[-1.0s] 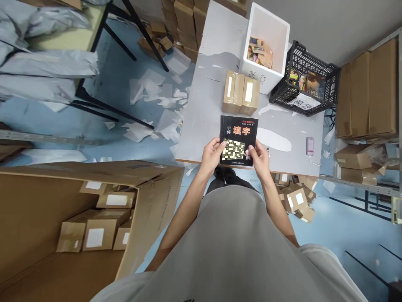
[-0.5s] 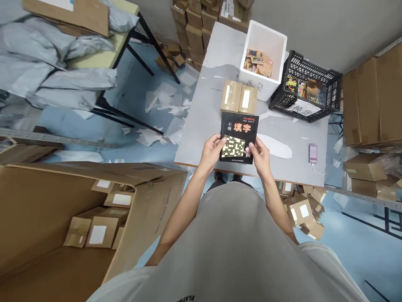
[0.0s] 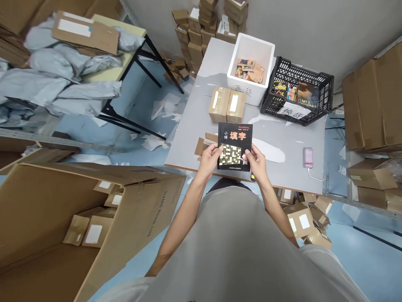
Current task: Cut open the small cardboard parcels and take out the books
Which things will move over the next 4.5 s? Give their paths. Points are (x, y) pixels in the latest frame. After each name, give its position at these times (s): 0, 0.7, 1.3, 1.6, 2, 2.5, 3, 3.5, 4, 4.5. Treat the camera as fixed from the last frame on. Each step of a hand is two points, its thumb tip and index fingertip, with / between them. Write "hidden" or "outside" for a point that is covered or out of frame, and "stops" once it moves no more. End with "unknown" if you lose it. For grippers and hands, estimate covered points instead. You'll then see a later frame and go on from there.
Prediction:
black crossword puzzle book: (234, 147) (231, 139) (202, 143) (190, 145) (185, 143) (201, 136) (223, 142) (246, 150) (244, 146) (232, 144)
left hand: (226, 146)/(223, 148) (224, 141)/(223, 143) (186, 141)/(196, 143) (174, 143)/(185, 147) (170, 141)/(176, 144) (200, 153)/(201, 145) (217, 141)/(216, 143) (237, 153)/(235, 143) (241, 148)/(240, 147) (224, 143)/(220, 138)
right hand: (245, 149)/(242, 140) (233, 151)/(238, 140) (203, 145)/(208, 144) (190, 148)/(199, 146) (188, 148)/(197, 144) (194, 144)/(202, 145) (232, 145)/(235, 139) (252, 149)/(248, 148) (252, 149)/(252, 144) (240, 144)/(237, 147)

